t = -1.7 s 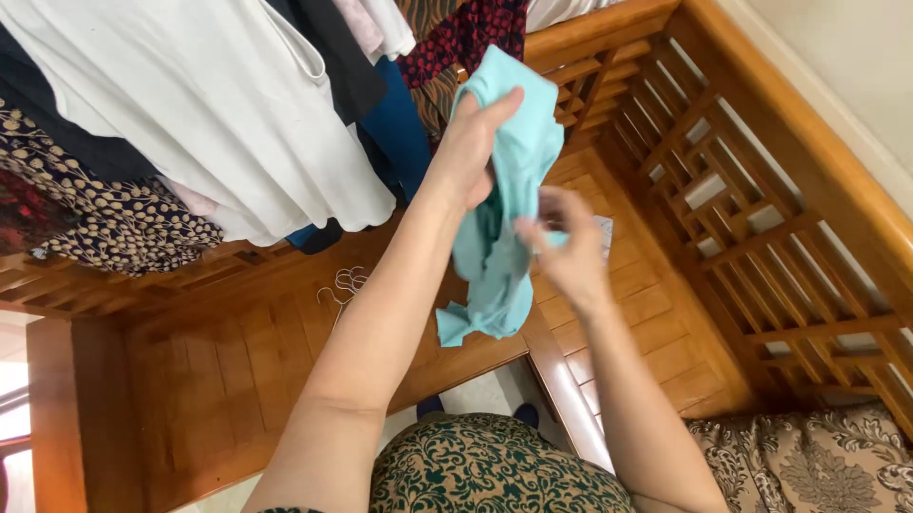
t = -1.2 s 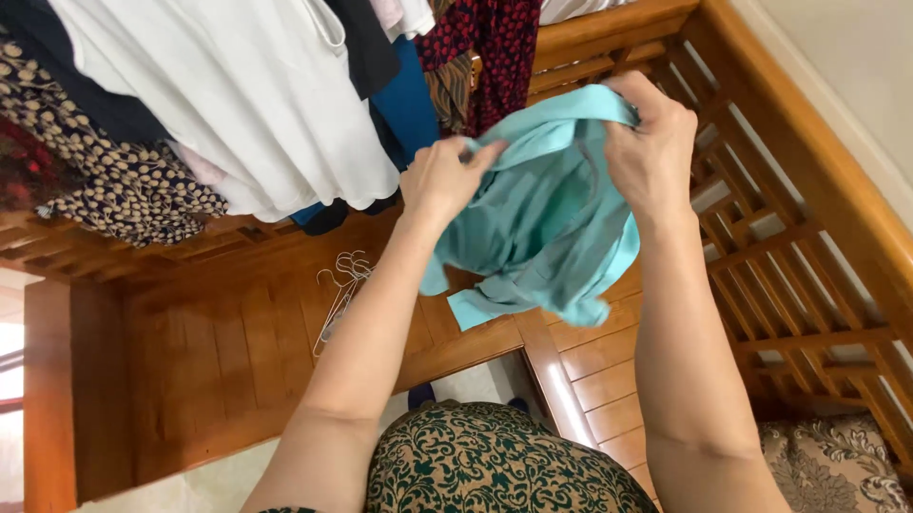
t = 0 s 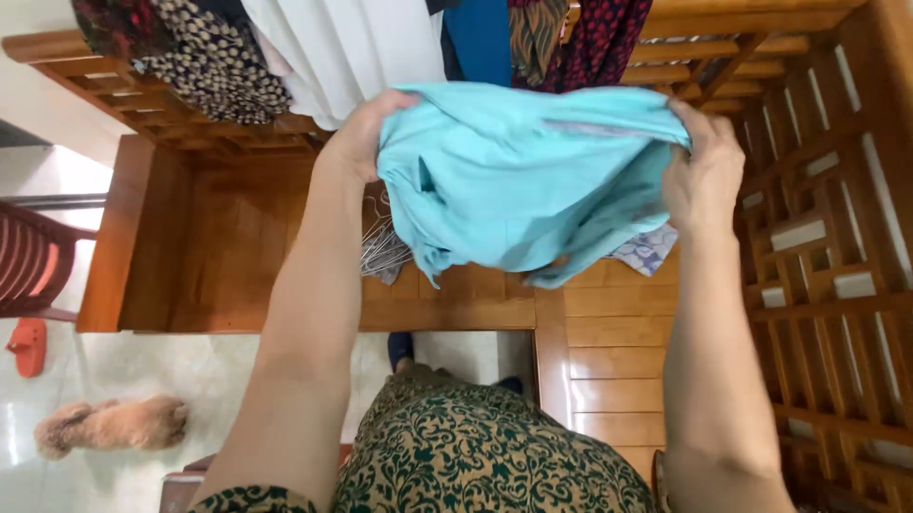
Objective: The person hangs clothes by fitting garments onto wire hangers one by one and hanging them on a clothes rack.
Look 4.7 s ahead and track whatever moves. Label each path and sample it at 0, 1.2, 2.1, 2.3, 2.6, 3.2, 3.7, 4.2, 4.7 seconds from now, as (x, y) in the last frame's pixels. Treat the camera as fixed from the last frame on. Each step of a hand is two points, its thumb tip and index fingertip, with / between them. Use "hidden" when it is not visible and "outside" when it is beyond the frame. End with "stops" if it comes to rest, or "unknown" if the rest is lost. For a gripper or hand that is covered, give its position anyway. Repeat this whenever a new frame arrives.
turquoise hooded jacket: (521, 174) (494, 215) (468, 256) (466, 255) (469, 249) (463, 234) (502, 188) (591, 170) (587, 109)
white wire hanger: hidden hidden (422, 238) (426, 241) (446, 227) (515, 209) (665, 237) (703, 207) outside
left hand: (424, 111)/(440, 123) (447, 214)/(453, 218) (407, 263)/(405, 264) (407, 261)/(406, 261) (432, 271)/(424, 266) (439, 224)/(438, 227) (520, 121)/(520, 115) (710, 109)/(730, 53) outside
right hand: (671, 154)/(671, 111) (560, 195)/(565, 191) (412, 239)/(419, 237) (417, 238)/(425, 237) (442, 214)/(448, 214) (542, 202)/(539, 201) (727, 213)/(714, 222) (837, 156)/(792, 170) outside

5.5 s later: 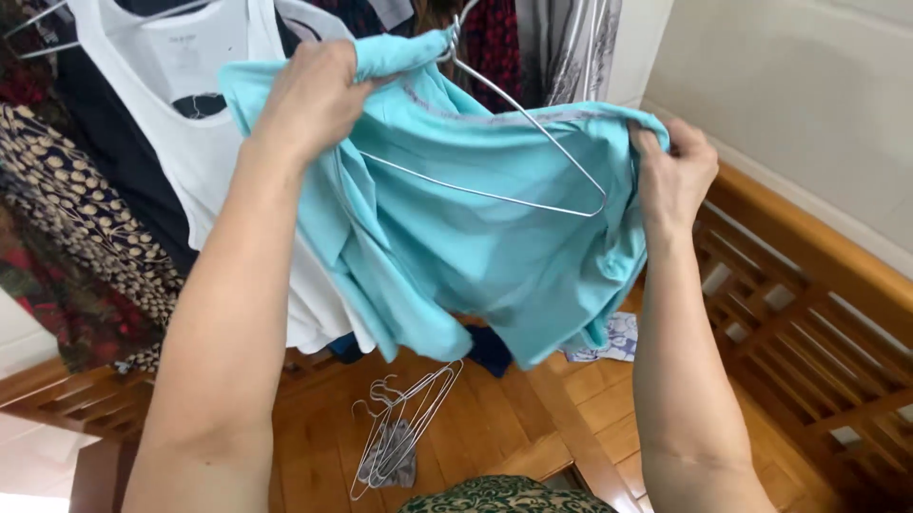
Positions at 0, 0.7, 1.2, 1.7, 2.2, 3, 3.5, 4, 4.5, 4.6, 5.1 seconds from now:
turquoise hooded jacket: (471, 221) (498, 209) (512, 253) (449, 280) (292, 265) (207, 283) (99, 216) outside outside outside (87, 195)
white wire hanger: (445, 125) (497, 128) (478, 126) (372, 174) (229, 131) (153, 158) outside outside outside outside hidden
left hand: (383, 81)/(397, 55) (423, 96)/(419, 97) (428, 150)/(419, 142) (301, 170)/(285, 161) outside outside outside outside outside outside (104, 276)/(69, 239)
right hand: (641, 130)/(651, 137) (729, 87)/(728, 93) (561, 144)/(556, 109) (509, 150)/(513, 141) (385, 135)/(383, 125) (130, 106)/(112, 34) outside outside outside outside (165, 247)/(186, 243)

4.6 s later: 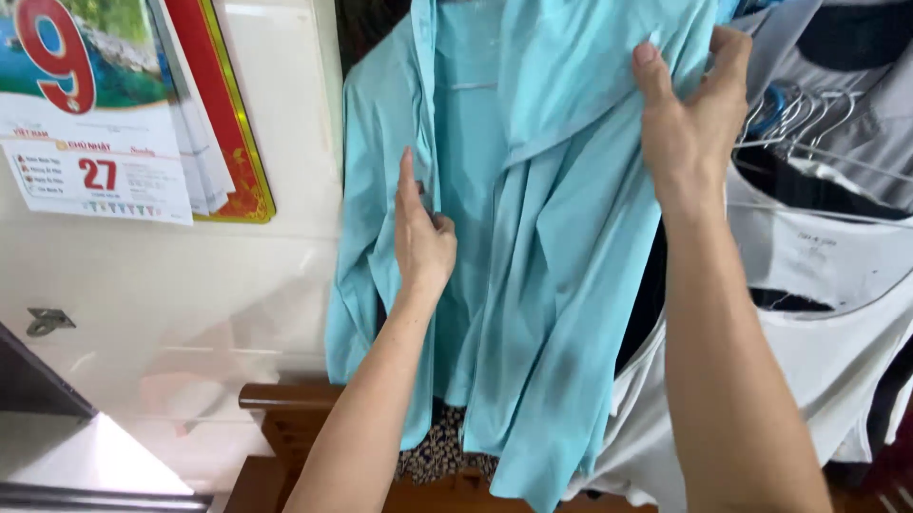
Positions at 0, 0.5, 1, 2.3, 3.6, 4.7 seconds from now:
turquoise hooded jacket: (506, 214) (512, 306) outside stops
left hand: (430, 223)/(403, 156) (483, 386)/(475, 340) outside/(574, 474) outside outside outside
right hand: (641, 60)/(690, 34) (577, 405)/(594, 408) outside outside outside outside

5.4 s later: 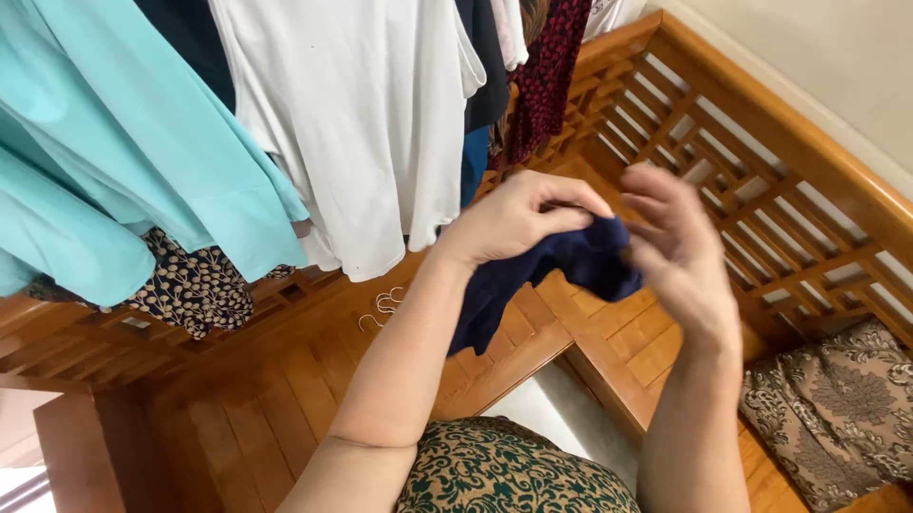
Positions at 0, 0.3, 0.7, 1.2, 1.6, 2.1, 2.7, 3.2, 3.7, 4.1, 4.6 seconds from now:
navy blue underwear: (542, 271) (527, 256) (551, 234) (600, 181) (556, 220) (607, 222) (562, 244) (560, 214) (619, 225) (574, 254) (586, 239)
left hand: (582, 215)/(603, 209) (541, 184)/(552, 186) (512, 186)/(510, 179) (600, 232)/(574, 167) (544, 164)/(564, 159) (555, 243)/(554, 211) (561, 187)/(585, 197) (540, 156)/(573, 159) (572, 237)/(586, 212) (532, 175)/(587, 190) (532, 183)/(543, 194)
right hand: (627, 241)/(639, 184) (561, 276)/(554, 233) (609, 205)/(597, 188) (610, 196)/(621, 145) (614, 204)/(599, 201) (742, 177)/(715, 199) (646, 213)/(646, 197) (563, 241)/(555, 226) (749, 171)/(733, 188) (758, 219)/(734, 226) (707, 217)/(710, 222)

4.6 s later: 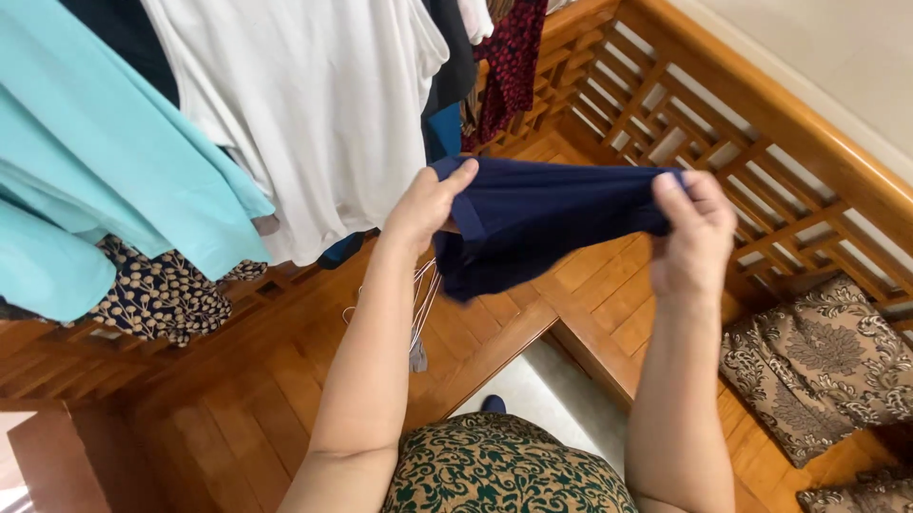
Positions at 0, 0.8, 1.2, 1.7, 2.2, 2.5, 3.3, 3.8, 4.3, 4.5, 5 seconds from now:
navy blue underwear: (542, 217) (542, 196) (532, 230) (550, 245) (527, 204) (558, 191) (538, 225) (537, 239) (629, 244) (650, 255) (662, 260)
left hand: (483, 165)/(495, 176) (514, 171)/(493, 114) (546, 169)/(551, 166) (533, 196)/(551, 189) (529, 185)/(523, 143) (534, 184)/(516, 124) (534, 180)/(556, 195) (500, 169)/(525, 185) (548, 187)/(550, 186) (580, 178)/(575, 178) (661, 220)/(707, 162)
right hand: (653, 183)/(656, 187) (666, 178)/(676, 170) (544, 208)/(555, 187) (623, 176)/(600, 172) (564, 214)/(561, 220) (629, 182)/(619, 170) (594, 241)/(583, 252) (603, 211)/(599, 216) (736, 232)/(781, 219) (789, 258)/(831, 256) (712, 264)/(763, 227)

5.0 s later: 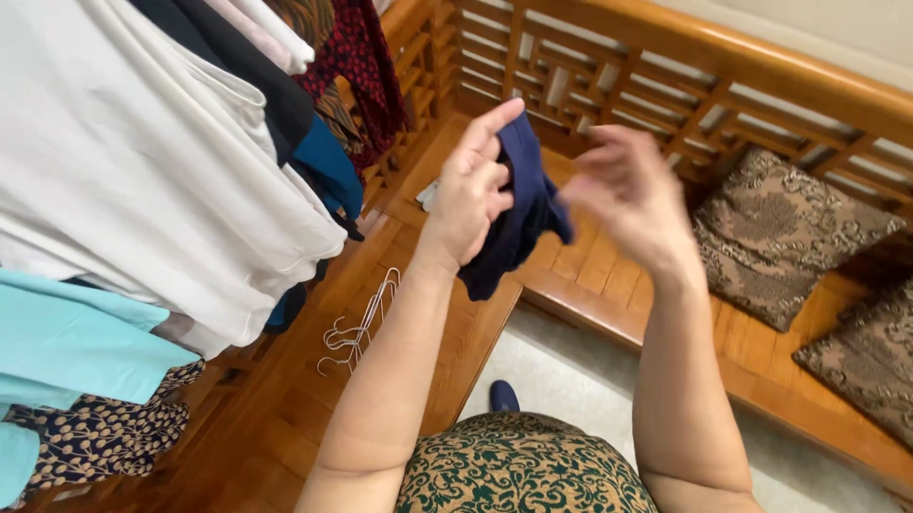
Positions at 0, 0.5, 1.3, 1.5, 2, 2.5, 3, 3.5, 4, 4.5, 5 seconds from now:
navy blue underwear: (521, 207) (486, 205) (446, 180) (480, 168) (469, 156) (404, 208) (384, 187) (390, 227) (357, 206) (374, 229) (405, 216)
left hand: (503, 170)/(518, 99) (458, 200)/(455, 170) (460, 187)/(460, 153) (425, 213)/(419, 174) (374, 195)/(387, 181) (366, 195)/(364, 183) (273, 167)/(321, 141) (326, 183)/(351, 180) (298, 183)/(324, 174) (355, 204)/(346, 192) (354, 159)/(357, 133)
right hand: (579, 188)/(610, 134) (507, 131)/(488, 110) (480, 180)/(480, 193) (556, 94)/(547, 112) (568, 84)/(565, 87) (455, 150)/(451, 154) (492, 169)/(503, 189) (442, 180)/(441, 170) (490, 119)/(485, 130) (397, 175)/(393, 166) (421, 170)/(409, 143)

